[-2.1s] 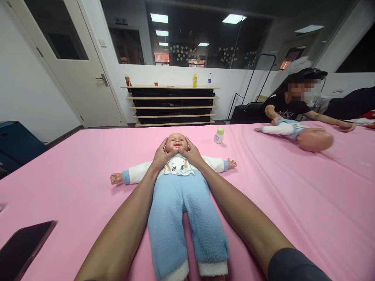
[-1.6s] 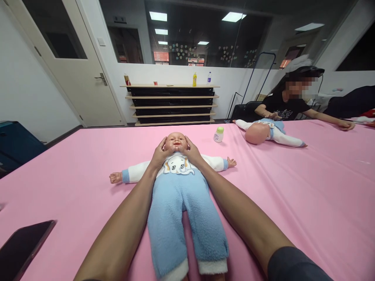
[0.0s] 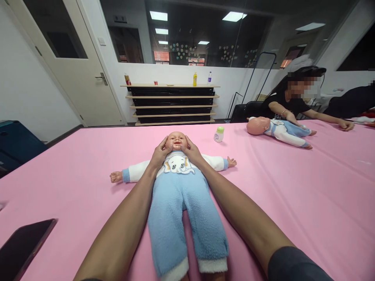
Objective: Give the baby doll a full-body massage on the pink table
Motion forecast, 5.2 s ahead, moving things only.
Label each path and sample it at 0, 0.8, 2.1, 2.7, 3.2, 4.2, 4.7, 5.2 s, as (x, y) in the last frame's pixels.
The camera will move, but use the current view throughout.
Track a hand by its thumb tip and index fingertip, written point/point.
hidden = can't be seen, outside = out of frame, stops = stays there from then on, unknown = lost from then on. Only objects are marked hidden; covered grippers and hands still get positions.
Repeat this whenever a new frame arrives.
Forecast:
left hand: (173, 145)/(168, 136) (172, 144)/(168, 136) (170, 142)/(169, 136) (167, 140)/(168, 136) (175, 146)/(169, 136) (172, 144)/(169, 136) (159, 136)/(155, 131) unknown
right hand: (182, 145)/(186, 135) (186, 141)/(185, 135) (185, 141)/(186, 135) (188, 140)/(186, 135) (181, 145)/(186, 135) (185, 141)/(186, 135) (191, 139)/(191, 134) (219, 134)/(224, 121)

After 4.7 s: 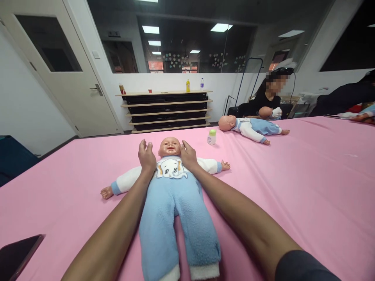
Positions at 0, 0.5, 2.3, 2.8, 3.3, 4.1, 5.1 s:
right hand: (183, 142)/(183, 138) (212, 137)/(216, 124) unknown

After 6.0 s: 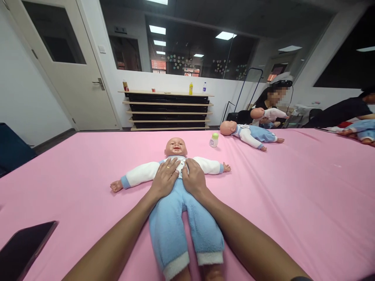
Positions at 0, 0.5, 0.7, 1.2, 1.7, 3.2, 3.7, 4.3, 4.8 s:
left hand: (177, 172)/(181, 162) (167, 170)/(166, 159) (171, 171)/(173, 162) (176, 172)/(180, 162) (165, 171)/(165, 159) (172, 169)/(175, 159) (173, 170)/(176, 160) (176, 175)/(183, 167) (170, 169)/(174, 159)
right hand: (186, 166)/(183, 162) (173, 176)/(167, 169) (176, 172)/(175, 161) (184, 169)/(185, 160) (174, 179)/(167, 170) (178, 175)/(171, 164) (177, 173)/(175, 160) (183, 169)/(184, 158) (180, 178)/(171, 170)

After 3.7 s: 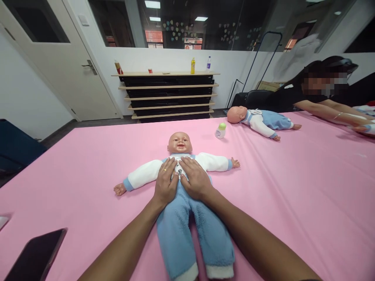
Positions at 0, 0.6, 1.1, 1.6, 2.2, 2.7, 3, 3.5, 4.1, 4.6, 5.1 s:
left hand: (176, 173)/(179, 161) (179, 180)/(188, 170) (173, 172)/(177, 160) (177, 179)/(184, 168) (175, 173)/(181, 162) (175, 179)/(180, 167) (181, 179)/(189, 168) (170, 174)/(174, 161) (181, 176)/(187, 165) (170, 174)/(172, 160) (181, 180)/(190, 169)
right hand: (181, 176)/(178, 161) (187, 172)/(188, 159) (184, 185)/(174, 176) (183, 176)/(183, 160) (184, 184)/(175, 177) (185, 175)/(186, 159) (192, 173)/(191, 160) (182, 179)/(176, 166) (191, 173)/(190, 160) (182, 178)/(176, 165) (191, 172)/(192, 159)

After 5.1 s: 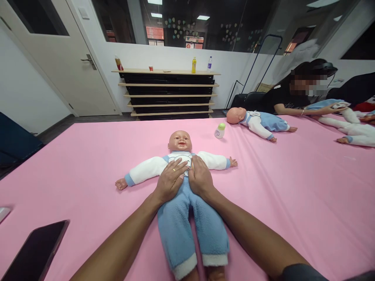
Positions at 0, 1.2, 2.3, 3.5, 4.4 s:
left hand: (182, 176)/(191, 166) (183, 173)/(188, 161) (180, 172)/(186, 161) (180, 171)/(185, 160) (180, 173)/(187, 163)

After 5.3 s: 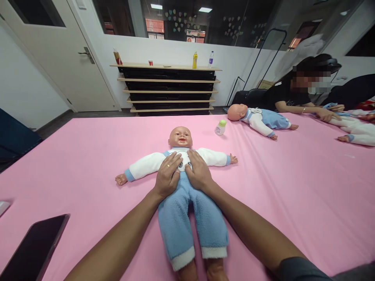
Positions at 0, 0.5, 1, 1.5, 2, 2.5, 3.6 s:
left hand: (178, 170)/(185, 159) (178, 164)/(182, 154) (176, 166)/(179, 155) (182, 168)/(187, 157) (174, 165)/(174, 152) (183, 170)/(189, 160) (172, 161)/(165, 152)
right hand: (186, 165)/(187, 152) (188, 169)/(185, 157) (183, 170)/(180, 155) (189, 168)/(185, 155) (182, 170)/(179, 156) (191, 165)/(193, 152) (197, 158)/(197, 151)

